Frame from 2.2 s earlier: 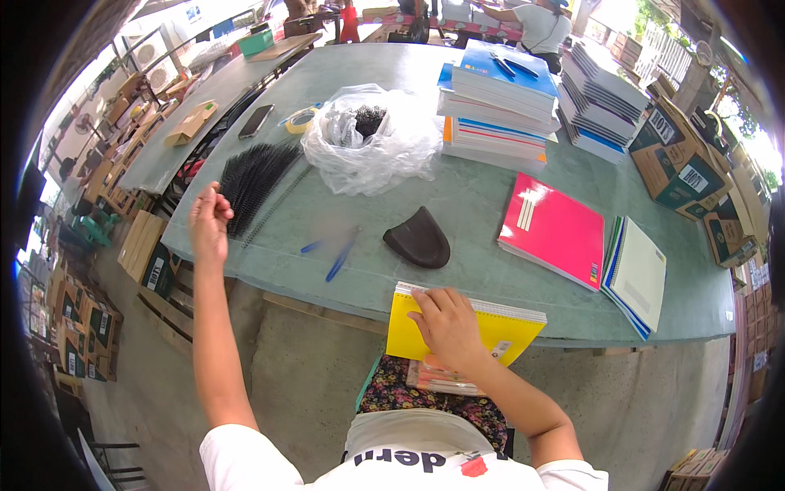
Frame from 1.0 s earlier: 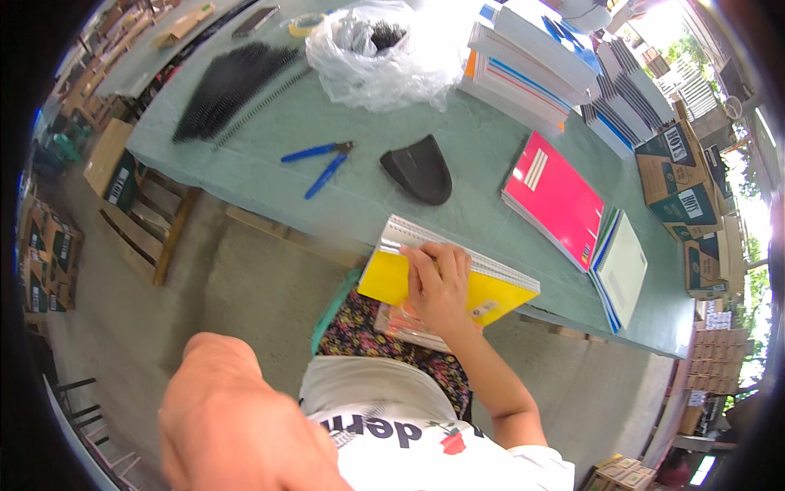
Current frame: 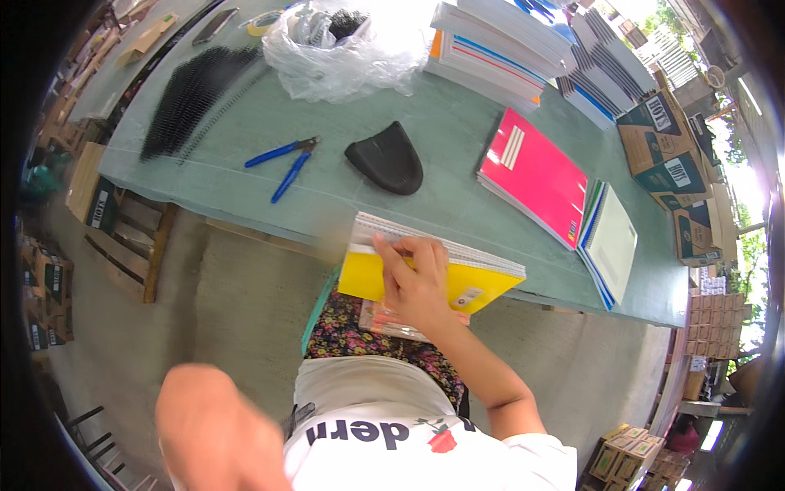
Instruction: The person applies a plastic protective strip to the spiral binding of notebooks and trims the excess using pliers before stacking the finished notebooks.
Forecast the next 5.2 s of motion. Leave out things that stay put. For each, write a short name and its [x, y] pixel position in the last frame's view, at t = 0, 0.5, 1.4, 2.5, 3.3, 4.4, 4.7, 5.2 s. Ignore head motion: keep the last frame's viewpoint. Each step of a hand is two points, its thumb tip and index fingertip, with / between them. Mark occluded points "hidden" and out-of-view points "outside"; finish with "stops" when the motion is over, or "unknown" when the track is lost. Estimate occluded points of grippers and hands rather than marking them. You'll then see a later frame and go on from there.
black spiral coil: [300, 415] [283, 346] [273, 289] hidden [259, 284] [318, 257] [329, 248] [302, 246]
left hand: outside [346, 235]/[353, 223] [365, 262]/[357, 260] [327, 273]/[320, 231] [348, 257]/[343, 248] [334, 254]/[322, 244] [334, 256]/[318, 256] [356, 192]/[347, 174]
right hand: [386, 271]/[372, 242] [383, 281]/[373, 253] [387, 300]/[372, 279] [364, 265]/[365, 247] [370, 248]/[364, 240] [366, 258]/[362, 245] [355, 250]/[361, 235] [355, 251]/[359, 239]

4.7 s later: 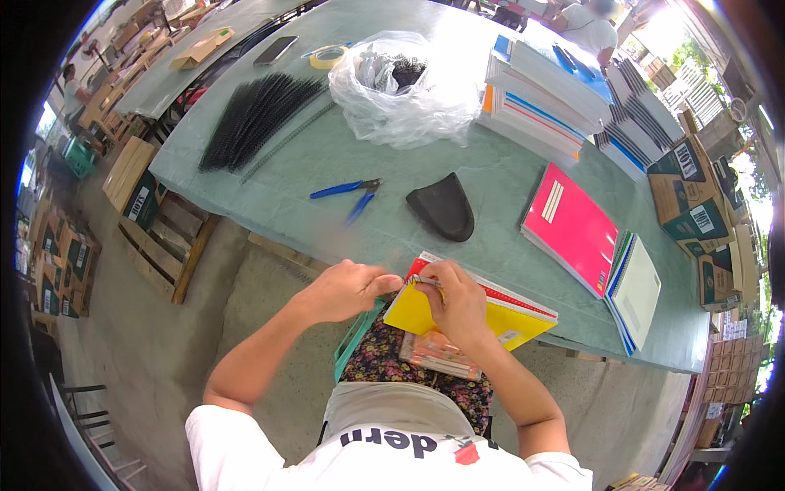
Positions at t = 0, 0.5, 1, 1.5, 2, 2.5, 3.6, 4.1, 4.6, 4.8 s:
yellow notebook: [491, 319] [491, 323] [481, 323] [449, 321] [456, 320] [455, 317] [473, 318] [487, 325] [430, 296] [465, 326]
black rubber pad: [443, 207] [443, 207] [434, 210] [405, 356] [399, 300] [406, 282] [446, 330] [468, 323] [487, 330] [503, 295]
black spiral coil: [390, 282] [365, 277] [367, 281] [365, 286] [354, 268] [359, 249] [419, 266] [452, 279] [451, 283] [422, 273]
left hand: [394, 290]/[379, 288] [421, 237]/[411, 218] [422, 206]/[399, 186] [386, 341]/[406, 325] [382, 307]/[406, 289] [389, 296]/[413, 277] [436, 322]/[452, 311] [460, 317]/[481, 305] [483, 332]/[505, 320] [498, 324]/[518, 310]
right hand: [414, 287]/[420, 275] [413, 288]/[417, 278] [401, 288]/[409, 280] [452, 317]/[455, 306] [472, 318]/[471, 306] [467, 308]/[464, 302] [514, 332]/[513, 320] [522, 323]/[513, 318] [530, 317]/[508, 316] [535, 318]/[510, 316]

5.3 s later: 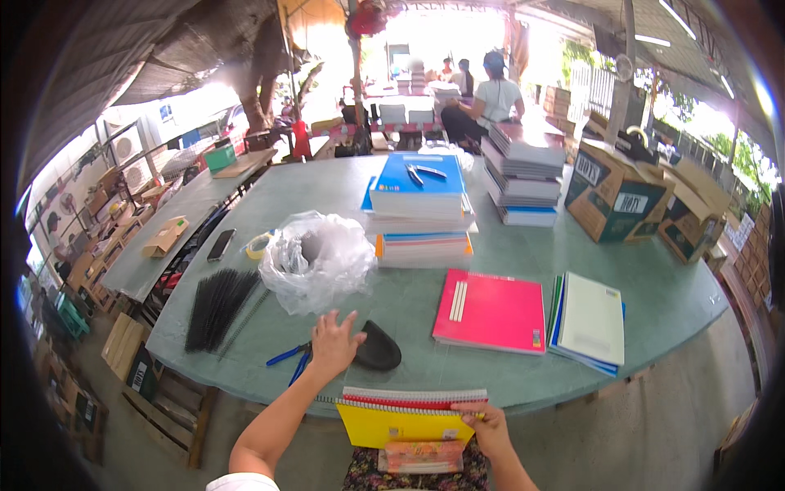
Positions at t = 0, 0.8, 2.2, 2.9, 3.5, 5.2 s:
yellow notebook: [407, 425] [394, 422] [397, 425] [403, 423] [414, 425] [588, 317]
blue-handled pliers: [294, 357] [294, 357] [335, 420] [345, 426] [329, 381] [284, 331]
black spiral coil: [395, 408] [391, 410] [409, 399] [424, 397] [418, 414] [560, 313]
left hand: [354, 334]/[353, 317] [462, 429]/[464, 419] [336, 433]/[340, 425] [344, 424]/[359, 426] [342, 389]/[338, 383] [287, 336]/[272, 330]
right hand: [459, 413]/[453, 408] [460, 428]/[457, 420] [348, 399]/[341, 387] [356, 400]/[360, 393] [357, 427]/[350, 415] [484, 342]/[478, 328]

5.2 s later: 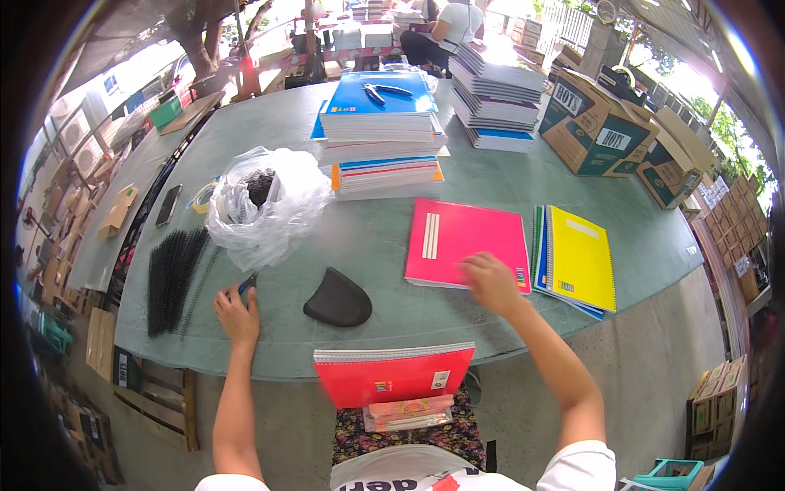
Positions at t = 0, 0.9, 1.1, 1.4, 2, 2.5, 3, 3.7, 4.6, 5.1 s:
pink notebook: [466, 243] [360, 212] [414, 323] [417, 378] [412, 366] [416, 369] [409, 376] [378, 376] [394, 373] [403, 372]
black spiral coil: [200, 292] [200, 292] [200, 292] [200, 292] [200, 292] [206, 290] [173, 334] hidden [308, 380] [328, 369]
left hand: [250, 292]/[232, 287] [272, 285]/[258, 241] [320, 356]/[325, 332] [369, 384]/[371, 369] [123, 349]/[100, 330] [195, 331]/[190, 329] [152, 360]/[153, 359] [329, 409]/[314, 364] [312, 380]/[308, 368] [324, 374]/[325, 378]
right hand: [468, 281]/[461, 265] [500, 253]/[487, 185] [526, 366]/[521, 334] [470, 373]/[481, 330] [472, 325]/[468, 319] [471, 321]/[468, 309] [350, 372]/[345, 353] [340, 374]/[337, 361] [337, 364]/[332, 354] [344, 372]/[337, 363]

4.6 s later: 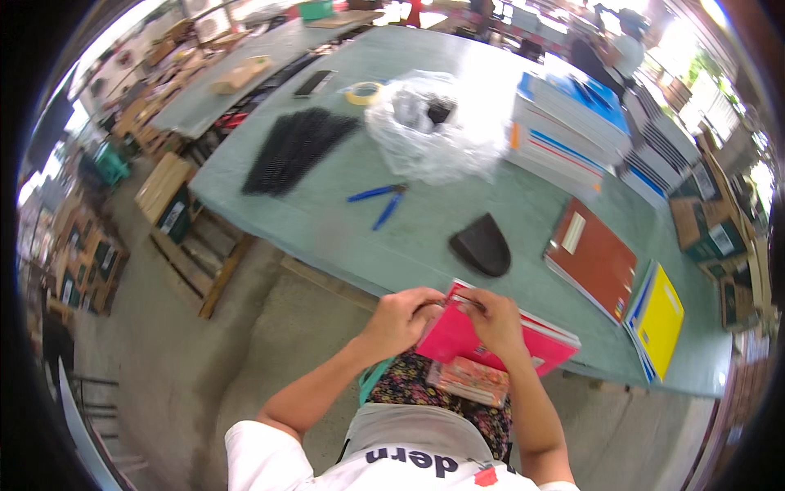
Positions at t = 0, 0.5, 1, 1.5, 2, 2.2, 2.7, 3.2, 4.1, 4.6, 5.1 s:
pink notebook: [491, 340] [505, 343] [481, 346] [475, 345] [500, 345] [501, 347] [495, 345] [475, 339] [484, 329] [483, 331] [468, 316]
black rubber pad: [482, 245] [482, 245] [482, 245] [496, 252] [442, 342] [448, 305] [444, 290] [468, 293] [446, 374] [459, 380] [499, 376]
black spiral coil: [429, 307] [450, 306] [447, 304] [440, 276] [427, 290] [430, 283] [470, 310] [387, 271] [448, 290] [465, 293] [471, 290]
left hand: [440, 308]/[440, 295] [449, 308]/[441, 313] [461, 313]/[464, 303] [503, 242]/[480, 218] [427, 334]/[447, 321] [427, 328]/[452, 314] [432, 311]/[459, 285] [453, 315]/[477, 292] [475, 342]/[504, 329] [485, 362]/[508, 356] [519, 357]/[525, 352]
right hand: [462, 305]/[462, 293] [468, 316]/[465, 304] [473, 313]/[474, 307] [474, 309]/[478, 301] [517, 344]/[526, 333] [522, 346]/[529, 338] [511, 335]/[516, 329] [510, 331]/[512, 317] [545, 345]/[544, 332] [544, 348]/[541, 337] [562, 342]/[548, 331]

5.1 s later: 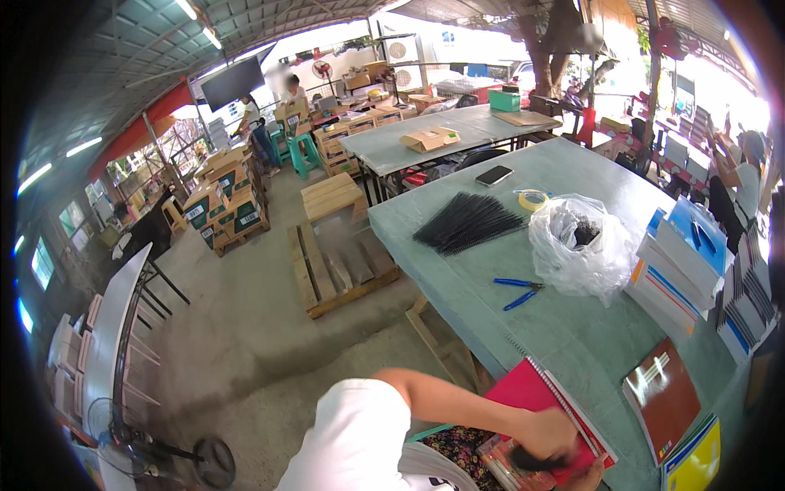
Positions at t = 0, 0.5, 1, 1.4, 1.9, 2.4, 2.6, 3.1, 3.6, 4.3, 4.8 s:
pink notebook: [536, 405] [538, 437] [541, 427] [552, 441] [554, 442] [549, 431] [552, 431] [549, 428] [538, 422] [540, 429] [536, 423]
black rubber pad: [535, 459] [577, 363] stops
blue-handled pliers: [520, 291] [520, 291] [520, 291] [520, 291] [520, 291] [520, 291] [520, 291] [520, 291] [520, 291] [520, 291] [490, 306]
black spiral coil: [548, 383] [539, 380] [539, 399] [550, 411] [550, 411] [553, 409] [556, 410] [553, 411] [550, 412] [548, 410] [546, 400]
left hand: [559, 449]/[566, 448] [578, 421]/[575, 412] [562, 446]/[568, 434] [556, 442]/[566, 433] [564, 451]/[577, 440] [568, 450]/[578, 442] [557, 445]/[569, 436] [565, 455]/[575, 439] [574, 474]/[584, 465] [559, 317]/[555, 292] [486, 315]/[487, 306]
right hand: [600, 452]/[594, 442] [574, 459]/[579, 446] [571, 455]/[571, 451] [574, 457]/[574, 449] [565, 468]/[584, 461] [572, 456]/[573, 452] [575, 458]/[581, 450] [568, 464]/[576, 455] [560, 471]/[568, 465] [575, 471]/[583, 462] [550, 420]/[557, 409]

